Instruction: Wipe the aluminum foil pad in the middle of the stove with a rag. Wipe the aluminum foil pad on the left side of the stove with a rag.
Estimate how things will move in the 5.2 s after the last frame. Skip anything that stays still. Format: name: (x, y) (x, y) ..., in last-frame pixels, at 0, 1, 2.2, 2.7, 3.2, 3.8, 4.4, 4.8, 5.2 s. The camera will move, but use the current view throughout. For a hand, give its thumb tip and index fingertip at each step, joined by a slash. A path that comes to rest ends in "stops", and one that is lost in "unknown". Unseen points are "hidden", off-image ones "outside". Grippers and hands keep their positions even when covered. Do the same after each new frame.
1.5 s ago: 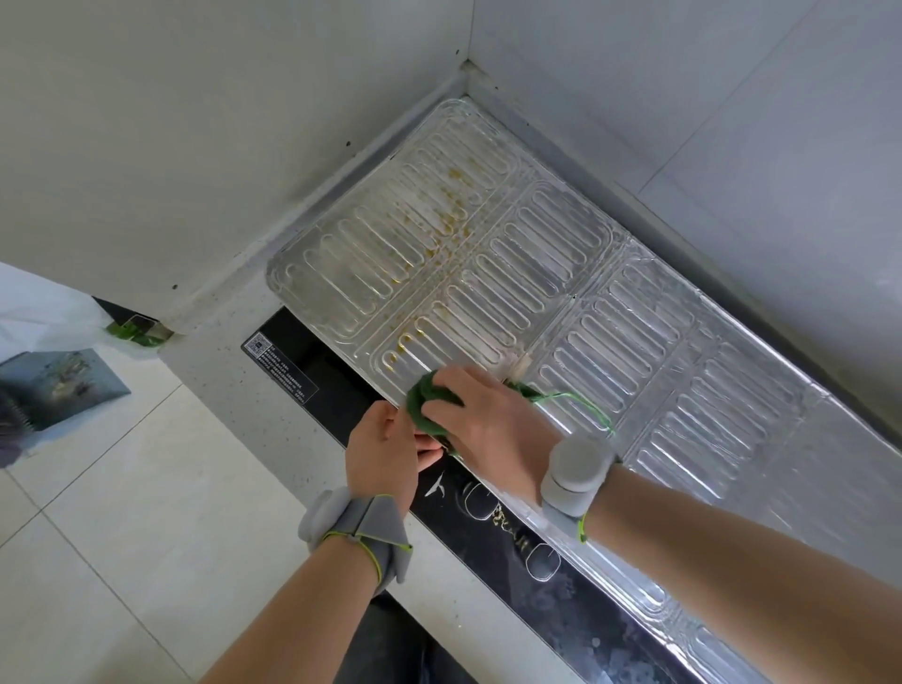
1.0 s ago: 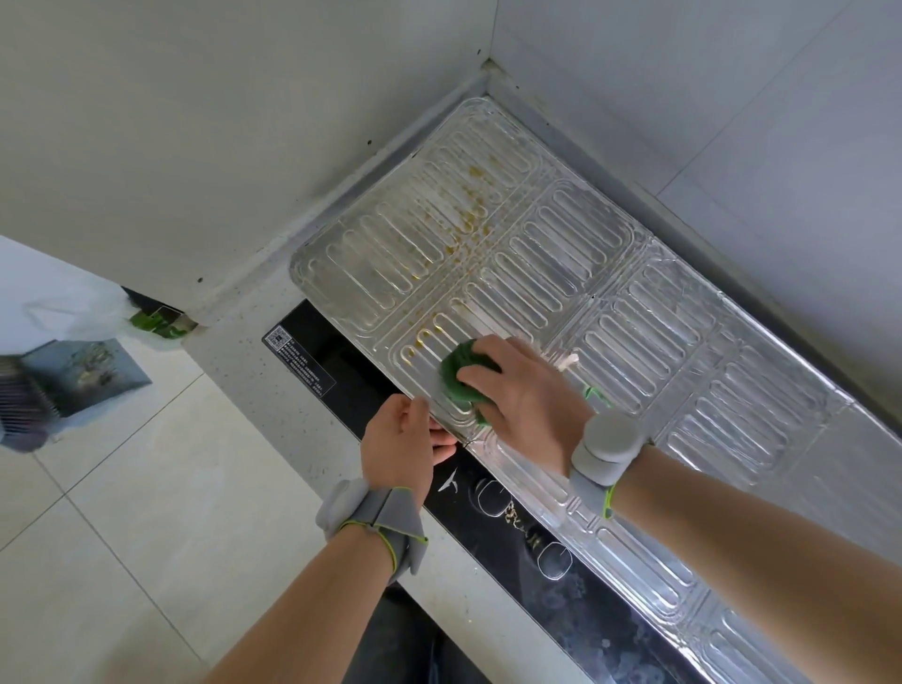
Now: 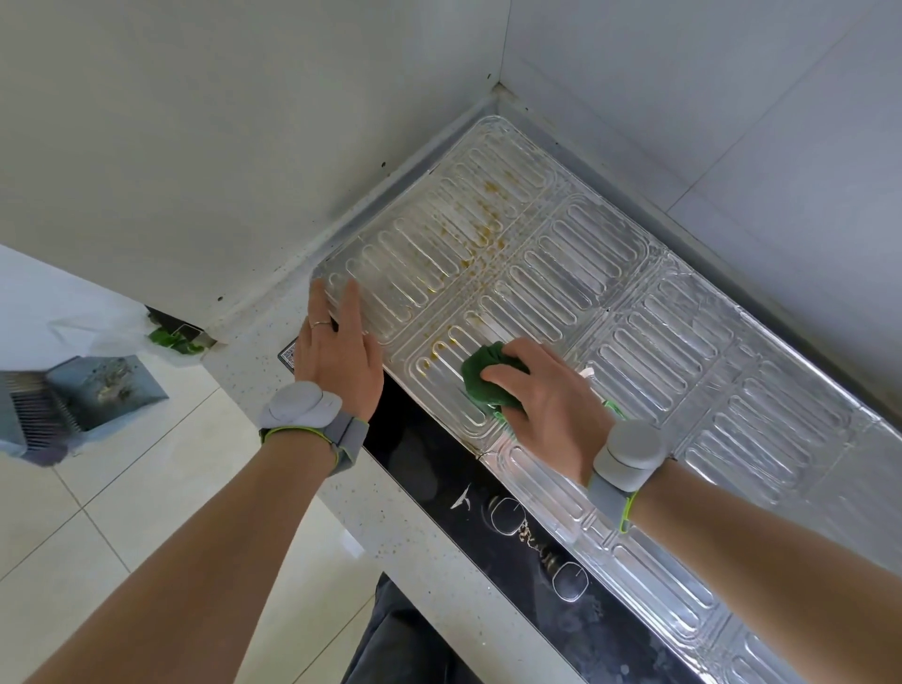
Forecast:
green rag: (489, 377) (444, 365) (469, 310) (432, 304) (411, 285) (374, 282) (377, 315) (395, 280) (442, 252)
left hand: (364, 335)/(353, 287) (358, 351)/(351, 306) (363, 344)/(352, 302) (366, 341)/(355, 297) (368, 342)/(358, 303) (372, 339)/(352, 287) (376, 346)/(343, 293) (353, 329)/(328, 275) (373, 256)/(374, 205)
right hand: (509, 406)/(490, 377) (475, 386)/(450, 378) (480, 317)/(464, 294) (452, 319)/(431, 301) (430, 304)/(410, 286) (401, 298)/(377, 284) (405, 332)/(379, 327) (413, 301)/(394, 283) (453, 262)/(442, 242)

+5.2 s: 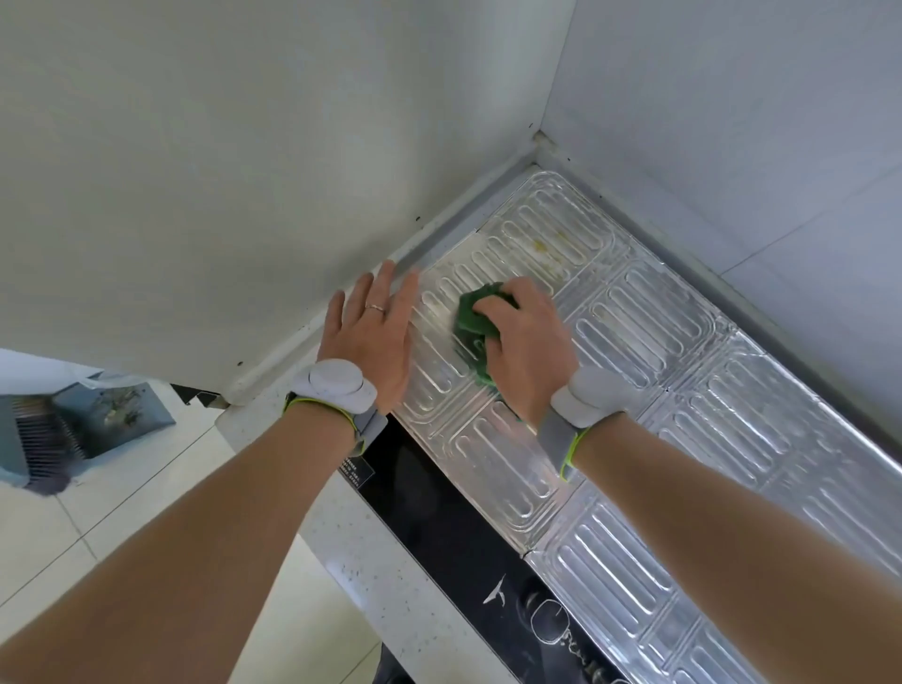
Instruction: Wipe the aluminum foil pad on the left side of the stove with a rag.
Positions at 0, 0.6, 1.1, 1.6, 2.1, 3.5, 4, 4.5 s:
green rag: (481, 323) (484, 302) (457, 293) (536, 259) (527, 262) (534, 237) (577, 270) (527, 296)
left hand: (405, 323)/(408, 269) (405, 321)/(405, 268) (407, 327)/(401, 278) (406, 331)/(403, 280) (410, 333)/(413, 280) (413, 333)/(415, 273) (414, 337)/(417, 277) (420, 342)/(423, 280)
right hand: (494, 335)/(481, 312) (500, 313)/(486, 293) (469, 298)/(457, 283) (557, 256)/(544, 235) (543, 250)/(524, 231) (556, 228)/(540, 209) (596, 256)/(581, 239) (535, 305)/(522, 286)

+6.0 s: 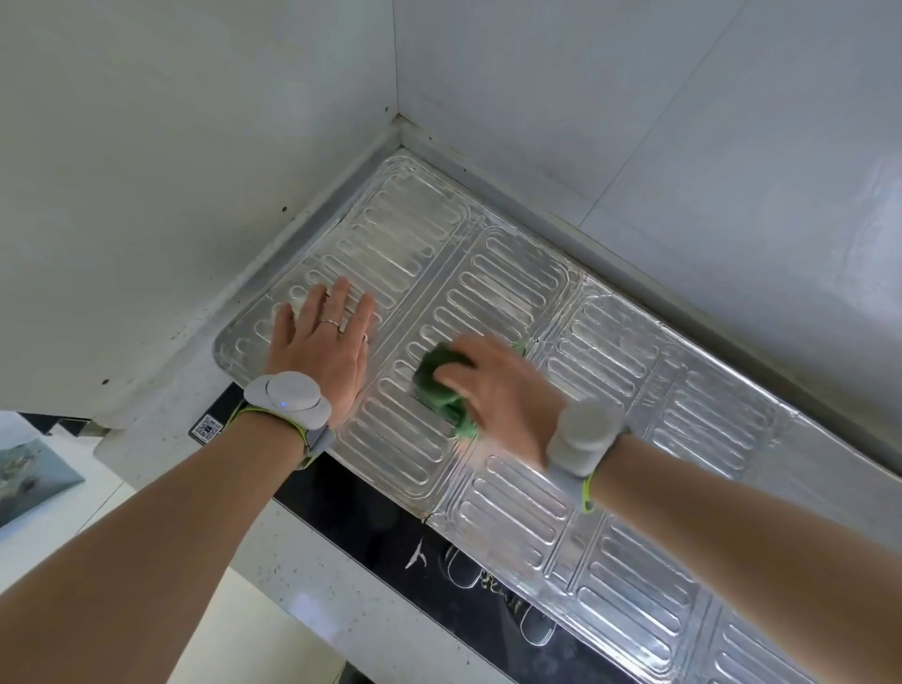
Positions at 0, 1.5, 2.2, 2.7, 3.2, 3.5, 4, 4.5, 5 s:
green rag: (443, 384) (560, 364) (620, 358) (575, 445) (555, 477) (646, 404) (609, 496) (631, 507) (699, 462)
left hand: (357, 341)/(360, 299) (460, 375)/(465, 318) (491, 406)/(497, 349) (485, 411)/(496, 360) (484, 410)/(488, 364) (484, 412)/(486, 369) (476, 416)/(485, 368) (603, 487)/(612, 427) (613, 509)/(623, 445)
right hand: (459, 406)/(439, 378) (568, 350)/(554, 331) (640, 347)/(625, 325) (584, 452)/(566, 421) (570, 505)/(540, 476) (665, 391)/(643, 369) (621, 517)/(599, 489) (646, 531)/(623, 505) (713, 476)/(693, 446)

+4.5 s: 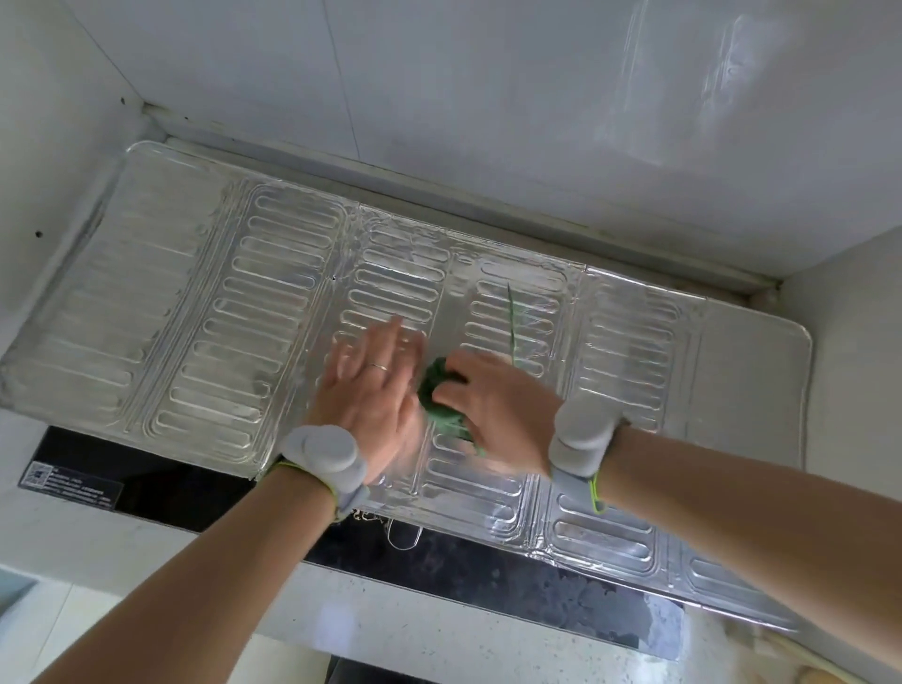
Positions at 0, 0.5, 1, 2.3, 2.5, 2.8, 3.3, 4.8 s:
green rag: (443, 396) (504, 336) (537, 319) (548, 373) (541, 396) (552, 371) (628, 343) (657, 370)
left hand: (418, 388)/(416, 333) (441, 406)/(438, 346) (442, 407)/(439, 347) (462, 375)/(461, 318) (508, 322)/(514, 272) (550, 288)/(556, 272) (584, 271)/(571, 261) (600, 300)/(607, 272)
right hand: (460, 412)/(436, 397) (517, 344)/(496, 324) (550, 321)/(534, 299) (565, 386)/(546, 361) (564, 411)/(538, 388) (577, 403)/(556, 380) (654, 342)/(641, 314) (679, 370)/(674, 346)

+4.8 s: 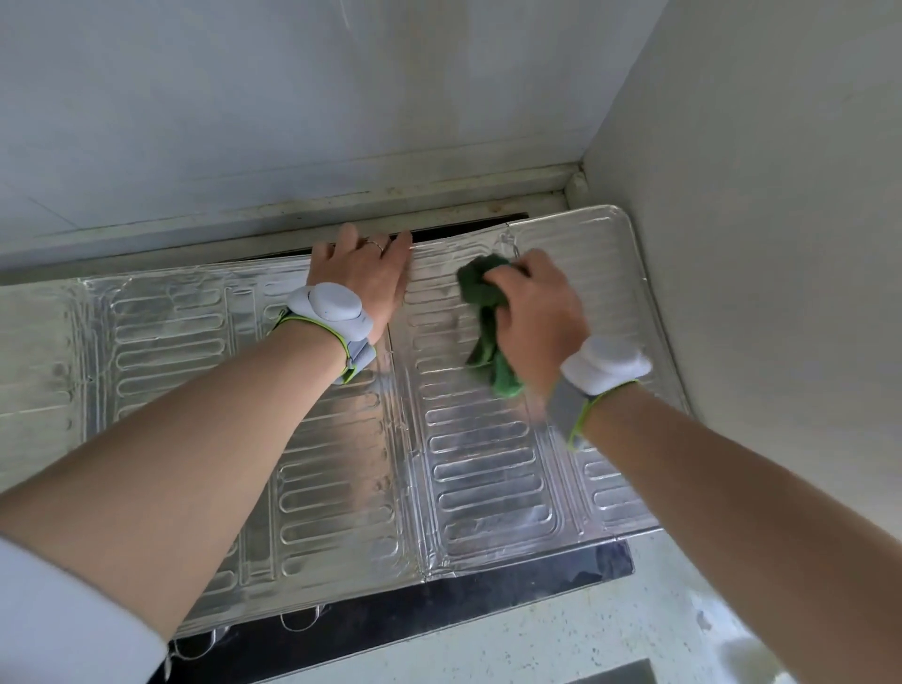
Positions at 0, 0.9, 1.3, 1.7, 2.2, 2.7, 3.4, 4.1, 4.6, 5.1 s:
green rag: (486, 310) (500, 265) (569, 299) (566, 292) (591, 336) (589, 437) (445, 441) (331, 452) (425, 479) (461, 538)
left hand: (405, 265)/(402, 232) (403, 264)/(401, 242) (408, 265)/(394, 243) (408, 267)/(395, 246) (408, 265)/(395, 253) (406, 264)/(392, 250) (403, 275)/(396, 237) (405, 291)/(401, 234) (387, 322)/(385, 246) (392, 481)/(382, 399)
right hand: (505, 301)/(492, 279) (510, 286)/(496, 257) (597, 285)/(585, 266) (594, 271)/(580, 249) (613, 306)/(598, 282) (600, 455)/(582, 418) (459, 475)/(440, 435) (352, 480)/(327, 449) (458, 455)/(427, 417) (489, 481)/(472, 446)

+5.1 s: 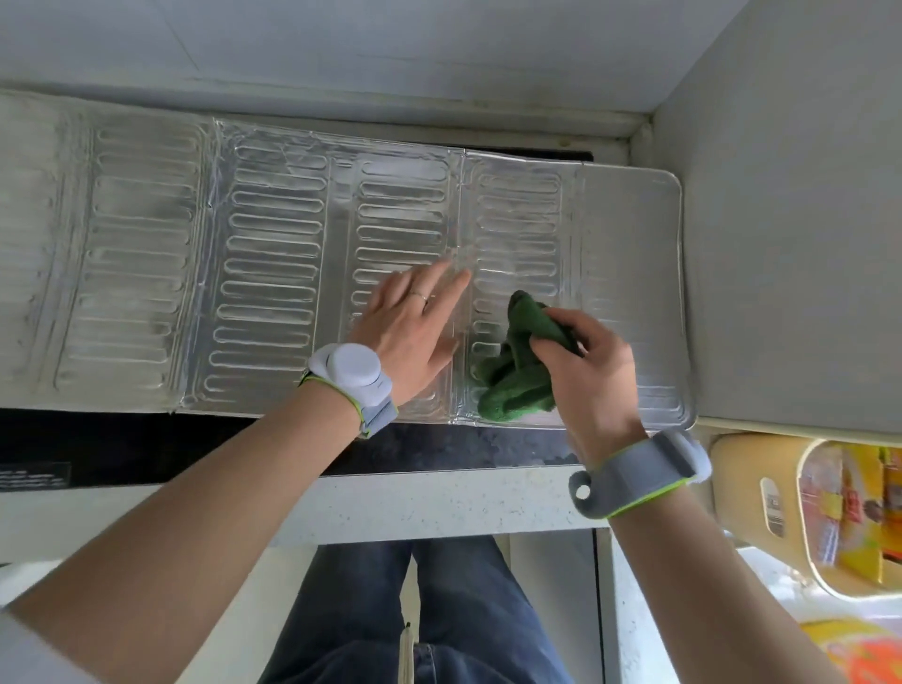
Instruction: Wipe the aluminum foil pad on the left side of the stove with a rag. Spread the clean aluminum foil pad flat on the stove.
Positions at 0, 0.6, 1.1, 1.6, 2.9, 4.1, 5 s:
green rag: (520, 364) (633, 490) (614, 484) (591, 481) hidden hidden hidden
ribbed aluminum foil pad: (334, 275) (334, 275) (334, 275) (334, 275) (353, 291) (299, 17) outside
left hand: (449, 342)/(456, 274) (461, 412)/(463, 331) (376, 397)/(353, 323) (250, 258)/(212, 182) (231, 115)/(221, 118) outside outside
right hand: (539, 341)/(532, 312) (656, 474)/(647, 449) (636, 474)/(638, 450) (579, 395)/(591, 420) (402, 129)/(401, 136) outside outside

